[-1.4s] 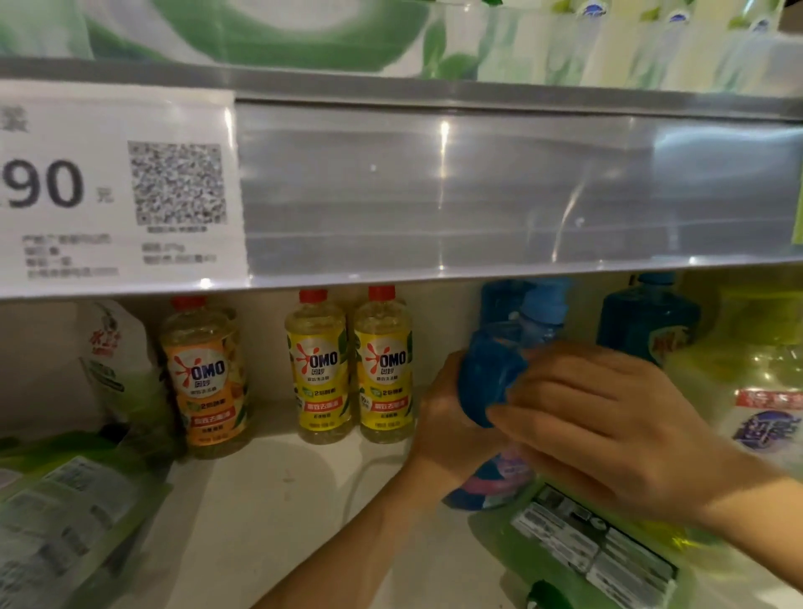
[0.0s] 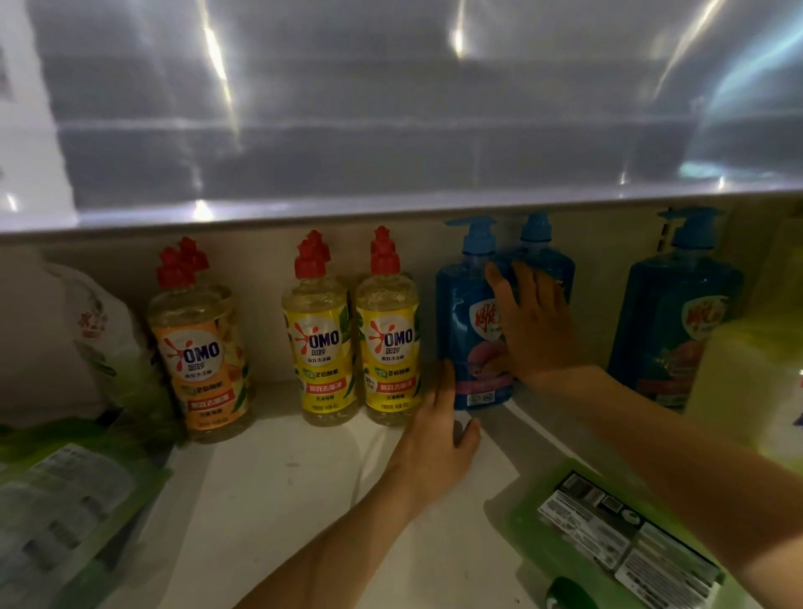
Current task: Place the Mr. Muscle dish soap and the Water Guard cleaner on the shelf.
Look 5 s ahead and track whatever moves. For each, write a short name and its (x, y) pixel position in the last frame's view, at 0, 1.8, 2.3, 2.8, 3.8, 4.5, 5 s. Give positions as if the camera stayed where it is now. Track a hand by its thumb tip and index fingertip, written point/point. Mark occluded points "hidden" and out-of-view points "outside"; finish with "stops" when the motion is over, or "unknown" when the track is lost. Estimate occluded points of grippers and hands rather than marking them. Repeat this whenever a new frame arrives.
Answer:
blue pump dish soap bottle: (474, 329) (481, 305) stops
blue pump dish soap bottle: (675, 320) (675, 320) (603, 348) (525, 377) (487, 353) (481, 337) (482, 335)
right hand: (481, 387)/(494, 271) (632, 361)/(634, 327) (596, 381)/(593, 333) (512, 385)/(551, 288) (484, 373)/(506, 272) (481, 364)/(508, 262) (607, 608)/(532, 473)

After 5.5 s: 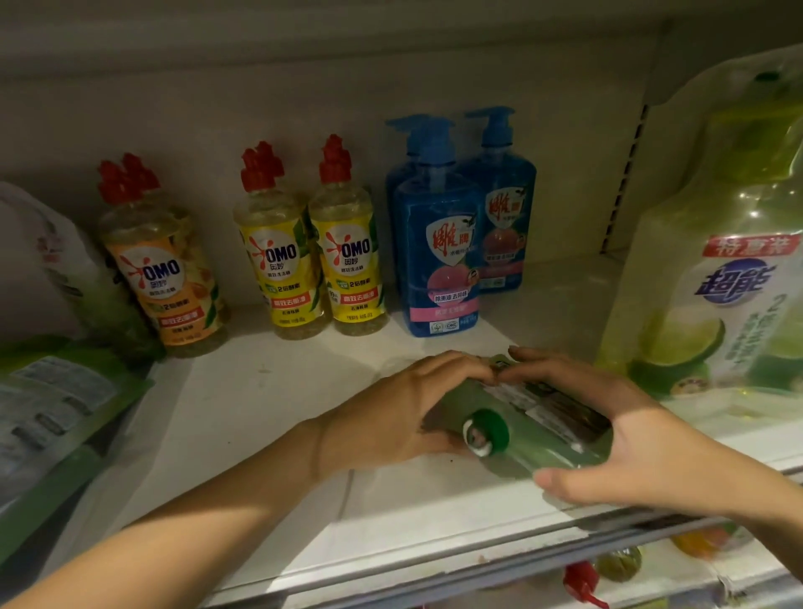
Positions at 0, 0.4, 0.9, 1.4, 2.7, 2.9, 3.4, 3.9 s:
flat light green cleaner bottle: (527, 421) (448, 395) (352, 414) hidden hidden hidden hidden hidden
left hand: (480, 439)/(496, 376) (426, 373)/(416, 349) (306, 396)/(295, 366) unknown
right hand: (534, 483)/(492, 373) (488, 344)/(466, 353) (379, 436)/(375, 369) unknown

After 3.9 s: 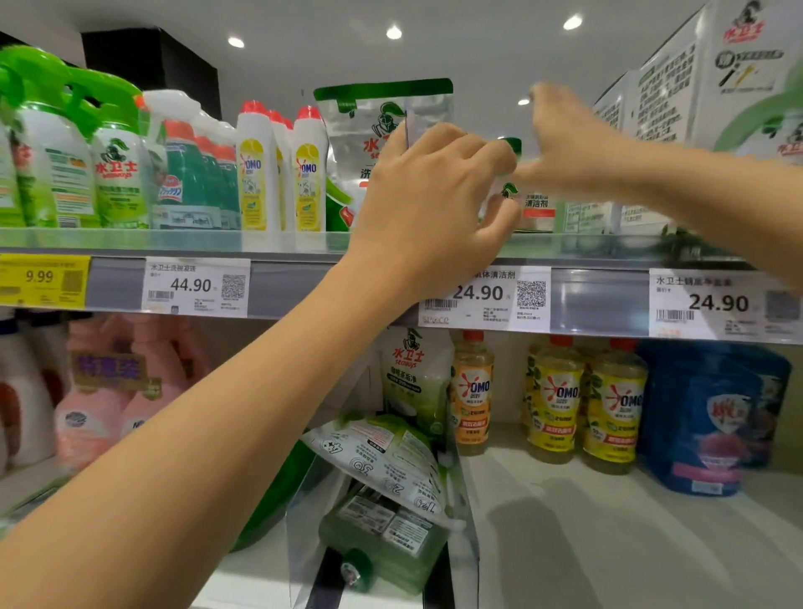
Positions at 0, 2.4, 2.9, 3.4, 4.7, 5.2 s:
white and green Seaways pouch: (383, 467) (417, 421) (412, 426) (412, 422) (407, 370) (405, 370)
white and green Seaways pouch: (417, 377) hidden hidden (410, 348) hidden hidden
left hand: (508, 186)/(502, 174) (386, 438)/(369, 371) (379, 429)/(365, 366) (385, 419)/(364, 366) (376, 405)/(380, 370) (388, 424)/(380, 419)

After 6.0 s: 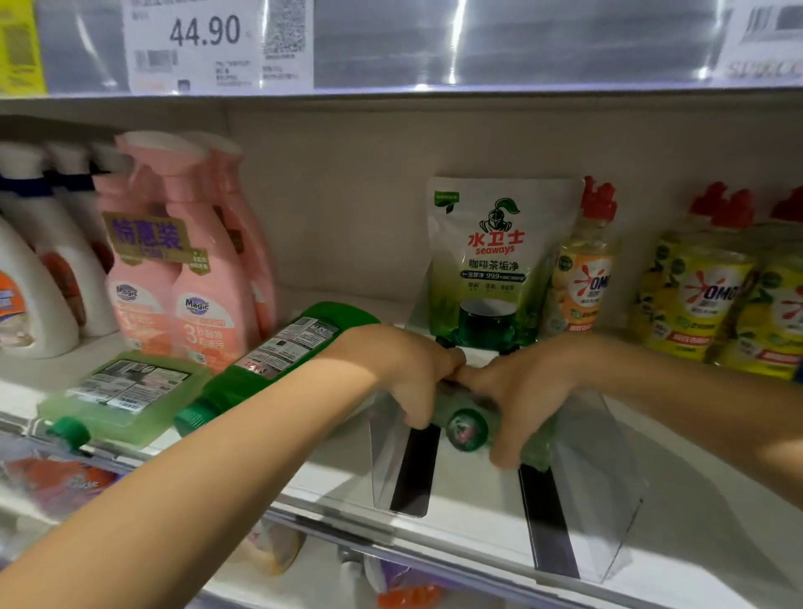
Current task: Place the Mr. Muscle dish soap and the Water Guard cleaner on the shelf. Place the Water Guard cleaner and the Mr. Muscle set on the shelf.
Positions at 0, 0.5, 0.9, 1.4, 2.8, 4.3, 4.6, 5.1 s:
flat light green cleaner bottle: (483, 421) (488, 388) (505, 386) hidden outside hidden hidden hidden
left hand: (418, 420)/(456, 376) (467, 382)/(462, 361) (479, 346)/(480, 307) unknown
right hand: (499, 469)/(448, 398) (488, 382)/(482, 355) (504, 348)/(491, 329) unknown

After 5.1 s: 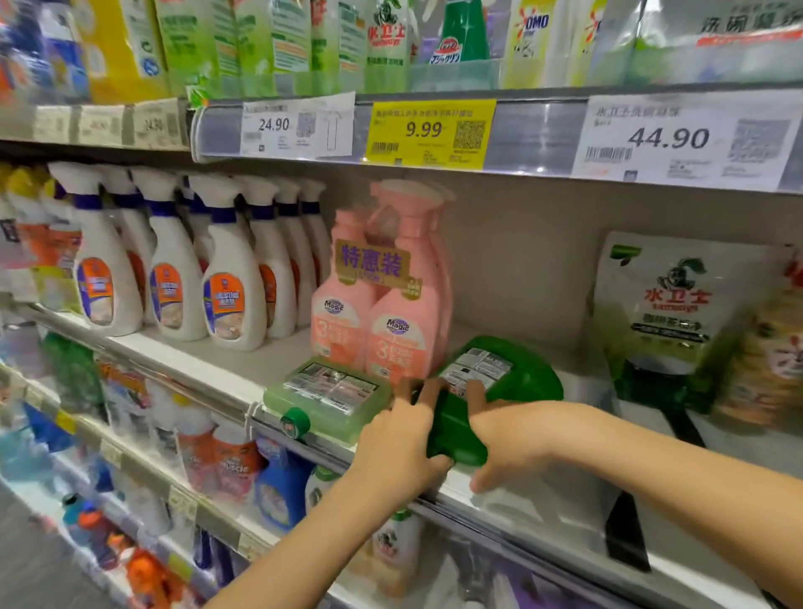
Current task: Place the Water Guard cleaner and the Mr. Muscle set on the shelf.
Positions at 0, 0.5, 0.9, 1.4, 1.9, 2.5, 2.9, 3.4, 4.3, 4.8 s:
dark green jug with handle: (489, 387) (505, 376) (554, 390) (544, 361) (542, 326) (544, 323) (551, 322) stops
flat light green cleaner bottle: (329, 396) (329, 396) (329, 396) (329, 396) (329, 396) (329, 396) (329, 396) (324, 395) (416, 393) (604, 503)
left hand: (448, 454)/(444, 380) (508, 390)/(478, 321) (546, 430)/(508, 380) (537, 404)/(506, 332) (535, 364)/(510, 323) (498, 407)/(485, 387) (294, 385)/(283, 362) (268, 413)/(282, 368) (382, 363)/(377, 359) (565, 411)/(552, 407)
right hand: (466, 482)/(464, 380) (493, 452)/(475, 356) (554, 377)/(527, 321) (532, 374)/(530, 283) (533, 337)/(541, 267) (536, 332)/(557, 272) (384, 430)/(376, 327) (320, 446)/(339, 405) (446, 358)/(438, 356) (676, 461)/(632, 404)

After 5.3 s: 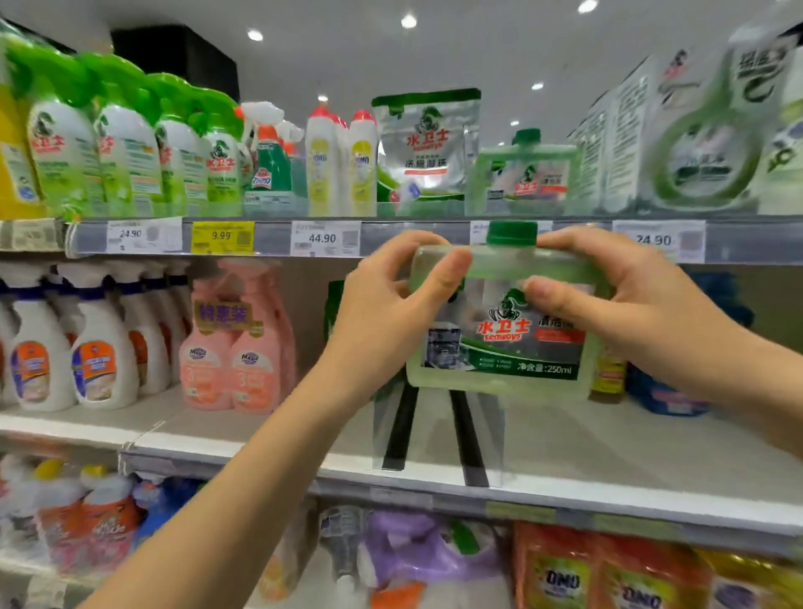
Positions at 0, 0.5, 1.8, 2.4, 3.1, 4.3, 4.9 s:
flat light green cleaner bottle: (507, 318) (571, 114) (521, 172) (521, 174) (535, 181) hidden hidden
left hand: (468, 255)/(467, 258) (457, 147)/(459, 147) (448, 179)/(436, 207) (448, 178)/(436, 206) (449, 199)/(453, 207) (362, 607)/(351, 550) (369, 595)/(364, 550)
right hand: (520, 283)/(510, 251) (591, 66)/(585, 55) (522, 205)/(535, 134) (522, 205)/(539, 137) (577, 196)/(573, 227) (423, 591)/(410, 546) (429, 594)/(415, 545)

